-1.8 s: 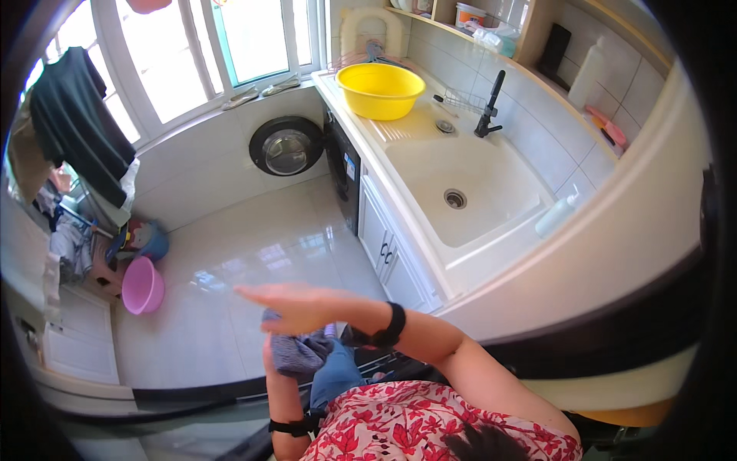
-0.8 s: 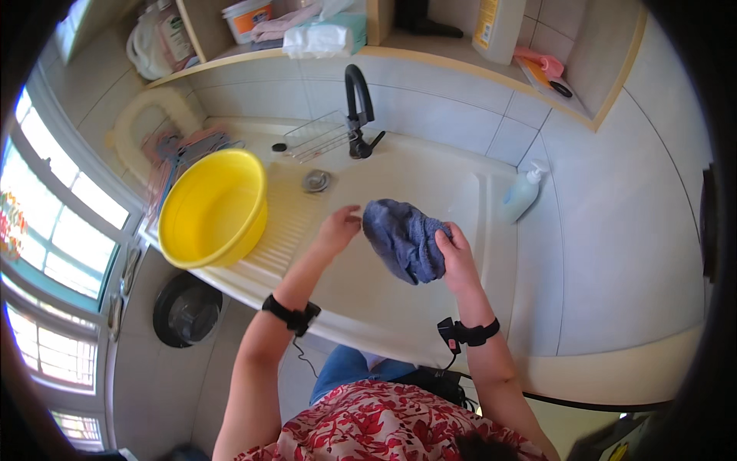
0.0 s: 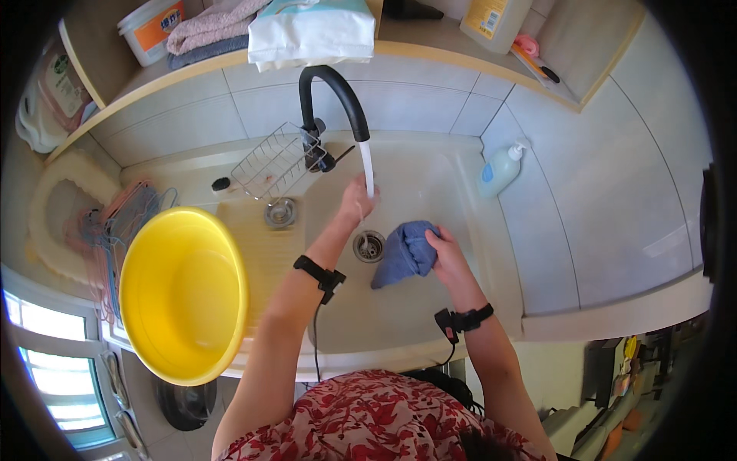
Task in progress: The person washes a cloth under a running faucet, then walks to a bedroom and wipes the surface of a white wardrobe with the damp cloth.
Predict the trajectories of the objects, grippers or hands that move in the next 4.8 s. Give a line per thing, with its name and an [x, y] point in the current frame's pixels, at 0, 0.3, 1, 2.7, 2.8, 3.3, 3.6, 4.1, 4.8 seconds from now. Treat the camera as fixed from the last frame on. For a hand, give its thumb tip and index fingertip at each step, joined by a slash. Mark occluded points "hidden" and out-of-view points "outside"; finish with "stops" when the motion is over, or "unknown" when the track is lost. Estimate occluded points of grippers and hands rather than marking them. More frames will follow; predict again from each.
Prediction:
blue cloth: [407, 252] [387, 242] [393, 243] [381, 246] [396, 244] [394, 256] [393, 256] [381, 246] [379, 254]
left hand: [371, 187]/[366, 169] [376, 220]/[371, 228] [383, 217]/[386, 216] [351, 210]/[353, 214] [392, 229]/[384, 230] [359, 225]/[358, 230] [356, 225]/[351, 224] [364, 227]/[354, 220] [355, 227]/[355, 233]
right hand: [427, 229]/[422, 227] [401, 224]/[397, 222] [389, 243]/[390, 220] [387, 218]/[377, 224] [393, 219]/[384, 226] [360, 230]/[354, 236] [361, 233]/[356, 236] [387, 219]/[378, 224] [369, 236]/[360, 243]

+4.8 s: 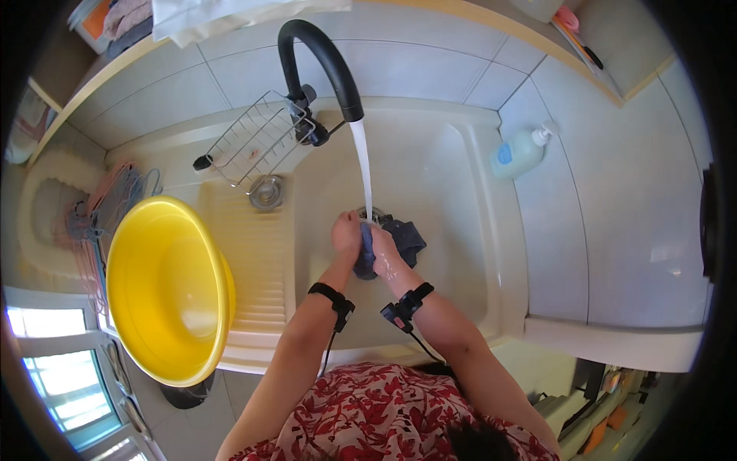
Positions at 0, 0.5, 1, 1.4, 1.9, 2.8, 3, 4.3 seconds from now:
blue cloth: [380, 242] [387, 241] [388, 244] [389, 244] [389, 234] [418, 238] [402, 236] [380, 233]
left hand: [354, 212]/[354, 218] [364, 219]/[366, 228] [376, 213]/[372, 213] [373, 206]/[368, 216] [382, 197]/[386, 200] [408, 229]/[401, 231] [383, 224]/[376, 227] [357, 191]/[366, 197]
right hand: [369, 222]/[359, 229] [419, 209]/[402, 210] [392, 217]/[381, 221] [404, 210]/[393, 214] [400, 236]/[398, 212] [401, 223]/[391, 228] [395, 221]/[376, 223] [391, 244]/[391, 229]

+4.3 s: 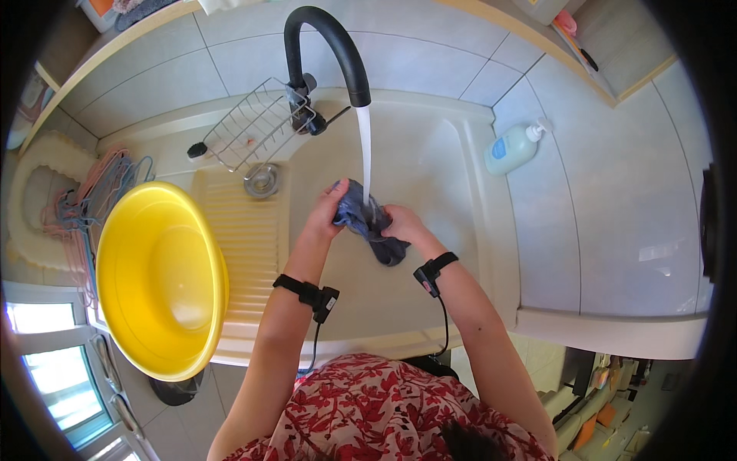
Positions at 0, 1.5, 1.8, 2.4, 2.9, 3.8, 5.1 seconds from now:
blue cloth: [370, 222] [373, 237] [375, 231] [375, 231] [346, 228] [366, 219] [385, 239]
left hand: [347, 180]/[356, 186] [354, 211]/[351, 215] [382, 228]/[368, 222] [377, 196]/[370, 197] [380, 209]/[373, 209] [364, 218]/[361, 210] [385, 213]/[378, 211]
right hand: [381, 234]/[380, 219] [375, 215]/[365, 216] [382, 202]/[373, 206] [380, 198]/[363, 202] [385, 200]/[374, 208] [378, 209]/[376, 206] [379, 209]/[367, 214]

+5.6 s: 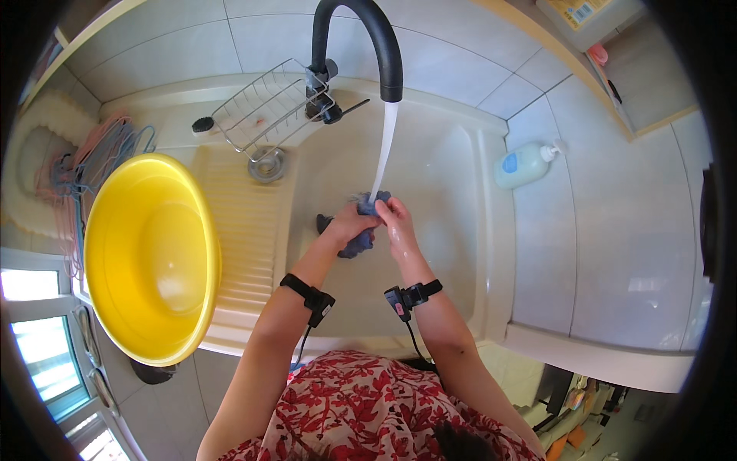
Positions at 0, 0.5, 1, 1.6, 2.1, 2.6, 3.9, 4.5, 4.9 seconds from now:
blue cloth: [359, 230] [327, 234] [337, 232] [365, 215] [348, 234] [329, 236] [363, 234] [369, 233] [357, 232]
left hand: [380, 220]/[380, 215] [384, 218]/[372, 216] [375, 205]/[371, 206] [384, 208]/[379, 192] [405, 240]/[402, 225] [366, 203]/[360, 206] [366, 198]/[359, 204] [364, 196]/[359, 200] [360, 186]/[369, 188]
right hand: [379, 206]/[378, 204] [385, 203]/[368, 204] [384, 202]/[370, 202] [375, 188]/[364, 188] [388, 196]/[376, 200] [372, 201]/[359, 205] [383, 201]/[370, 203] [385, 195]/[376, 204] [376, 205]/[358, 208]

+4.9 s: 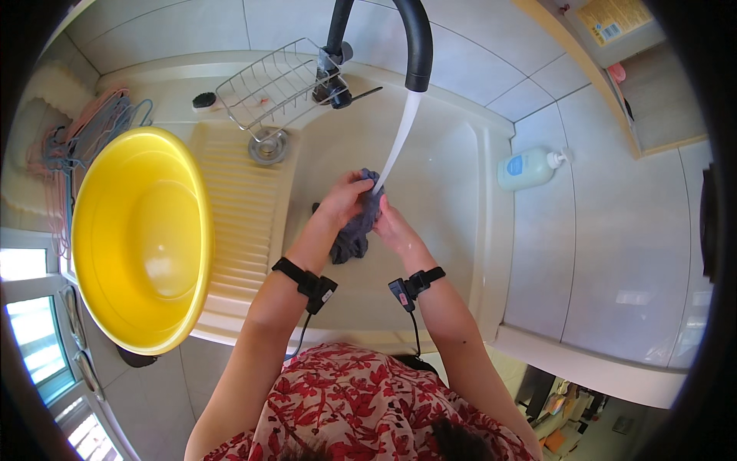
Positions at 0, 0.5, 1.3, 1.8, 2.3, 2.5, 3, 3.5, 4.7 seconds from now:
blue cloth: [359, 221] [377, 219] [360, 237] [362, 227] [361, 235] [360, 217] [366, 212] [360, 226] [365, 226]
left hand: [367, 175]/[375, 178] [367, 191]/[373, 195] [368, 182]/[366, 186] [365, 175]/[363, 169] [381, 206]/[386, 195] [364, 192]/[363, 179] [366, 209]/[362, 183] [366, 188]/[360, 194] [392, 197]/[383, 183]
right hand: [382, 195]/[362, 197] [408, 188]/[390, 187] [377, 199]/[368, 204] [388, 195]/[377, 195] [373, 232]/[363, 214] [383, 213]/[381, 198] [400, 212]/[402, 193] [376, 199]/[365, 198] [386, 226]/[381, 202]

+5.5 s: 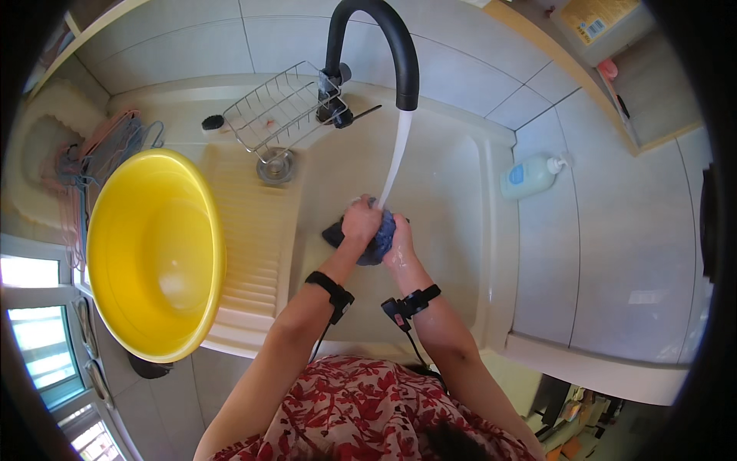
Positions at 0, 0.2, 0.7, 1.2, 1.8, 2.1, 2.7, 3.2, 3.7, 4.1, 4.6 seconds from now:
blue cloth: [374, 237] [352, 236] [383, 241] [385, 223] [384, 239] [383, 241] [373, 222] [369, 235] [392, 237] [405, 234] [416, 234]
left hand: [379, 204]/[371, 205] [401, 218]/[395, 216] [371, 214]/[378, 200] [393, 207]/[396, 194] [394, 206]/[383, 204] [380, 211]/[372, 205] [413, 241]/[417, 229] [412, 224]/[405, 225] [394, 201]/[387, 201] [373, 118]/[373, 95] [385, 230]/[389, 216]
right hand: [396, 211]/[383, 213] [400, 209]/[385, 213] [400, 214]/[391, 216] [384, 243]/[380, 221] [399, 209]/[385, 208] [394, 212]/[383, 216] [412, 215]/[399, 214] [407, 212]/[395, 215] [406, 216]/[393, 214] [434, 219]/[419, 219] [462, 227]/[447, 225]

